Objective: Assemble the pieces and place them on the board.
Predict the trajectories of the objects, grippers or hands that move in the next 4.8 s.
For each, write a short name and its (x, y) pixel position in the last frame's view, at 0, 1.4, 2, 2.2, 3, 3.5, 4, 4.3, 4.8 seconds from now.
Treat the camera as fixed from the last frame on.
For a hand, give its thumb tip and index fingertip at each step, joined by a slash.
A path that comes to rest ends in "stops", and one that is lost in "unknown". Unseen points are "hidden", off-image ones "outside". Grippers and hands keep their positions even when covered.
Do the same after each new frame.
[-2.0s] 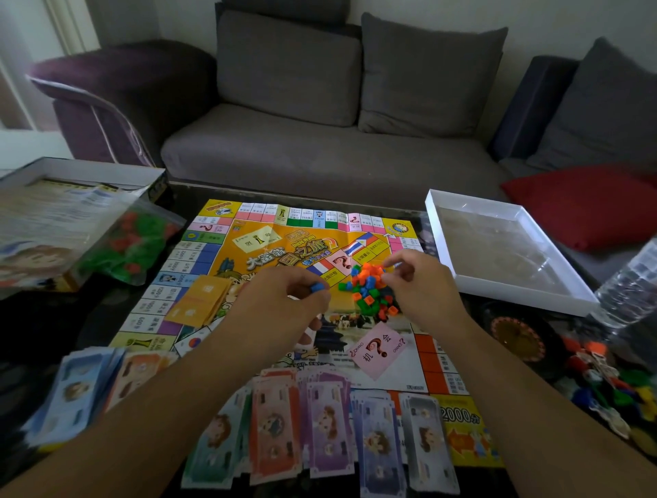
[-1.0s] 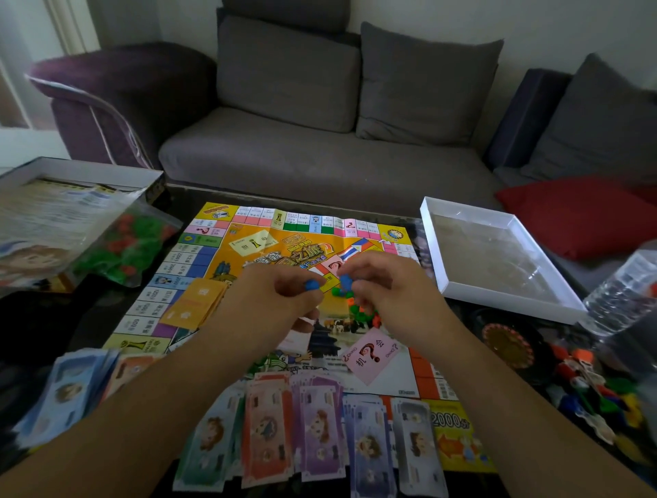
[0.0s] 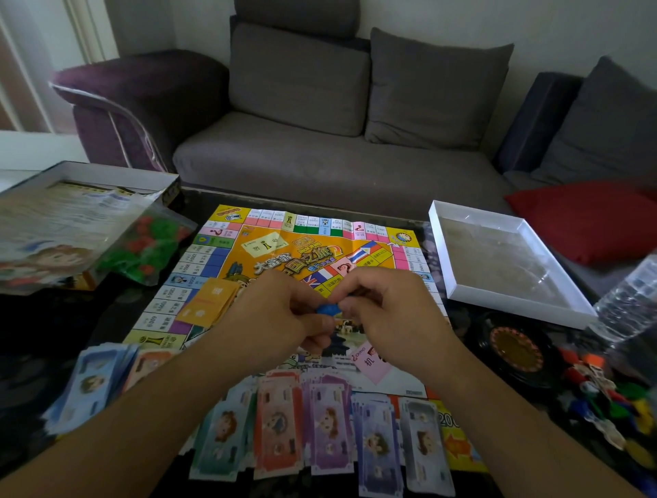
stack of blue plastic house pieces: (326, 310) (337, 278) (311, 281) (293, 280) (317, 277) (320, 293) (323, 328) (317, 342) (323, 355)
left hand: (327, 318)/(335, 314) (336, 278)/(351, 284) (320, 268)/(331, 273) (301, 272)/(313, 271) (325, 285)/(331, 277) (332, 301)/(334, 284) (325, 342)/(340, 324) (316, 357)/(342, 332) (320, 368)/(343, 354)
right hand: (348, 299)/(333, 304) (346, 284)/(346, 277) (395, 269)/(383, 261) (394, 291)/(382, 289) (341, 288)/(335, 278) (344, 296)/(334, 284) (338, 340)/(329, 323) (329, 358)/(310, 332) (330, 362)/(315, 341)

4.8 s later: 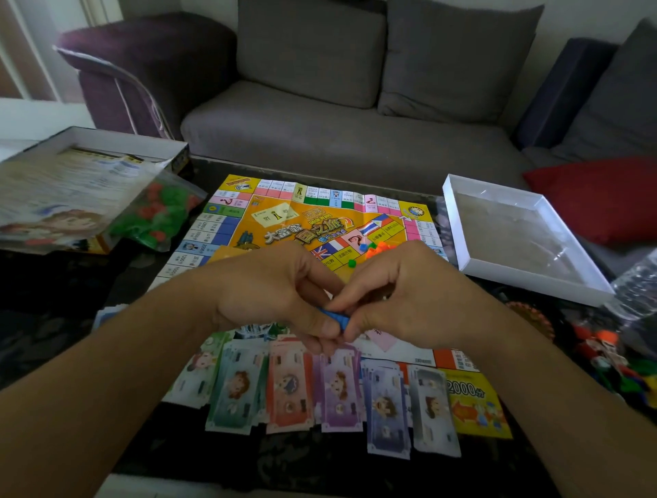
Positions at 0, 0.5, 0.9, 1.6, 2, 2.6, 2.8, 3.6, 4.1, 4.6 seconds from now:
stack of blue plastic house pieces: (336, 318) (314, 266) (311, 265) (317, 268) (317, 269) (326, 278) (330, 272) (320, 261) (331, 267) (332, 254)
small blue plastic house piece: hidden (383, 273) (383, 273) (379, 274) (381, 275) (354, 251) (349, 254) (367, 247) (356, 225) (345, 231)
left hand: (333, 330)/(356, 318) (331, 253)/(335, 262) (327, 250)/(334, 264) (331, 253)/(338, 267) (331, 257)/(338, 268) (346, 261)/(355, 261) (339, 264)/(355, 262) (337, 238)/(349, 246) (343, 252)/(359, 243) (340, 241)/(358, 232)
right hand: (343, 325)/(329, 304) (410, 251)/(393, 247) (388, 272)/(380, 264) (376, 274)/(370, 268) (385, 272)/(378, 271) (356, 261)/(352, 246) (354, 260)/(345, 246) (354, 260)/(353, 238) (367, 231)/(364, 222) (358, 231)/(346, 221)

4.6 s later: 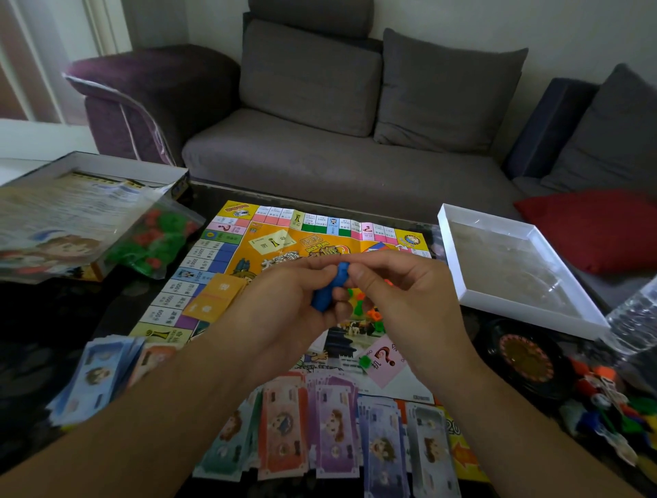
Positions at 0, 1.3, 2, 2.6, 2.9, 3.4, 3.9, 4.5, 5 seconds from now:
stack of blue plastic house pieces: (330, 289) (332, 291) (301, 303) (304, 304) (325, 302) (344, 292) (331, 281) (321, 285) (319, 291)
left hand: (337, 275)/(356, 266) (335, 265)/(357, 274) (316, 275)/(329, 289) (321, 280)/(331, 288) (334, 287)/(350, 294) (341, 290)/(347, 289) (335, 281)/(337, 279) (330, 270)/(330, 282) (331, 269)/(333, 281)
right hand: (356, 267)/(344, 257) (325, 319)/(324, 259) (362, 348)/(353, 345) (383, 294)/(378, 292) (371, 273)/(365, 268) (358, 289)/(355, 282) (349, 277)/(340, 265) (408, 283)/(397, 276) (392, 281)/(393, 280)

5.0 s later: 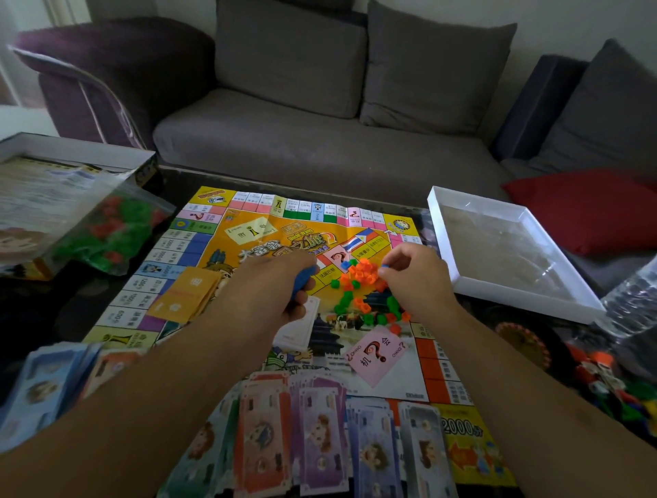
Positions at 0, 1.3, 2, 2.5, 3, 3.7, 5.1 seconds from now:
stack of blue plastic house pieces: (301, 283) (295, 315) (297, 298) (303, 301) (294, 298) (302, 291) (319, 297)
small blue plastic house piece: hidden (352, 276) (338, 274) (337, 284) (354, 285) hidden (339, 287)
left hand: (313, 259)/(316, 272) (334, 270)/(342, 296) (328, 272)/(333, 286) (330, 284)/(339, 298) (334, 292)/(322, 299) (335, 281)/(336, 304) (331, 293)/(338, 306)
right hand: (381, 270)/(382, 268) (350, 276)/(341, 263) (340, 280)/(331, 264) (343, 283)/(335, 274) (360, 266)/(340, 280) (337, 288)/(330, 277) (339, 300)/(326, 276)

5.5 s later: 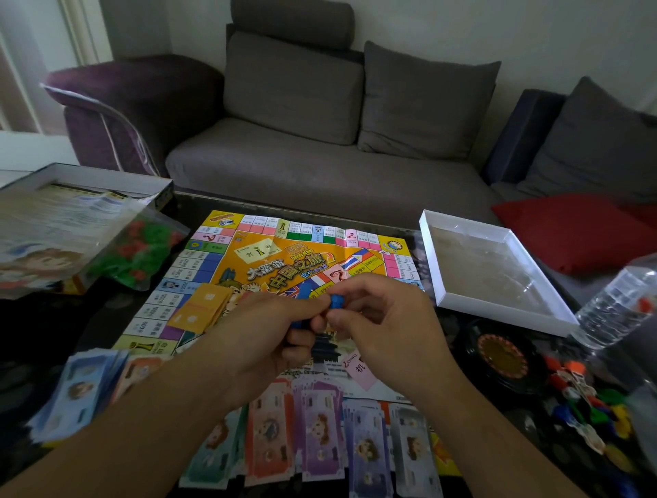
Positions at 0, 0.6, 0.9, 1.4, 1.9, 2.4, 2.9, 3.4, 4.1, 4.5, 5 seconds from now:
stack of blue plastic house pieces: (315, 311) (318, 313) (324, 317) (330, 316) (319, 304) (359, 314) (352, 322) (345, 329) (336, 303) (370, 306) (366, 304)
small blue plastic house piece: (337, 302) (347, 289) (352, 282) (349, 299) hidden hidden hidden hidden hidden hidden hidden
left hand: (330, 306)/(333, 317) (327, 281)/(353, 323) (334, 301)/(348, 318) (336, 309)/(344, 329) (330, 281)/(343, 282) (359, 287)/(387, 294) (361, 295)/(368, 296) (357, 318)/(366, 327) (346, 289)/(354, 284) (369, 309)/(387, 325) (361, 311)/(372, 330)
right hand: (334, 313)/(328, 296) (358, 286)/(349, 295) (351, 290)/(347, 279) (348, 306)/(349, 295) (340, 293)/(344, 258) (357, 309)/(371, 307) (415, 314)/(428, 309) (399, 340)/(397, 326) (375, 311)/(374, 290) (383, 296)/(389, 285) (373, 301)/(381, 293)

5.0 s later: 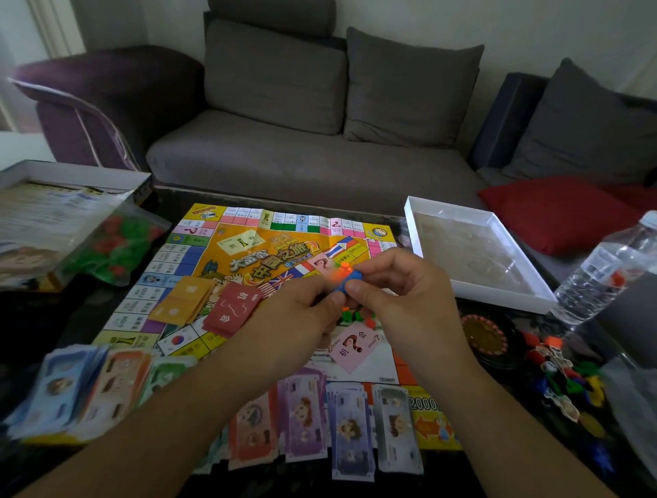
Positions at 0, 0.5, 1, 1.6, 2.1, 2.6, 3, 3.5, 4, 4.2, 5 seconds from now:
stack of blue plastic house pieces: (343, 287) (335, 287) (319, 280) (328, 288) (361, 289) (404, 305) hidden hidden hidden (424, 327) hidden
left hand: (339, 295)/(349, 313) (331, 293)/(342, 304) (322, 282)/(337, 271) (323, 290)/(340, 275) (349, 317)/(353, 304) (309, 313)/(324, 308) (308, 313)/(322, 305) (319, 303)/(329, 303) (307, 294)/(311, 295) (304, 298)/(311, 299) (313, 285)/(315, 268)
right hand: (350, 284)/(357, 276) (343, 279)/(344, 276) (343, 289)/(349, 282) (340, 283)/(348, 267) (365, 279)/(372, 270) (404, 314)/(405, 293) (379, 318)/(373, 305) (364, 301)/(362, 292) (350, 290)/(344, 288) (335, 297)/(343, 304) (333, 287)/(318, 288)

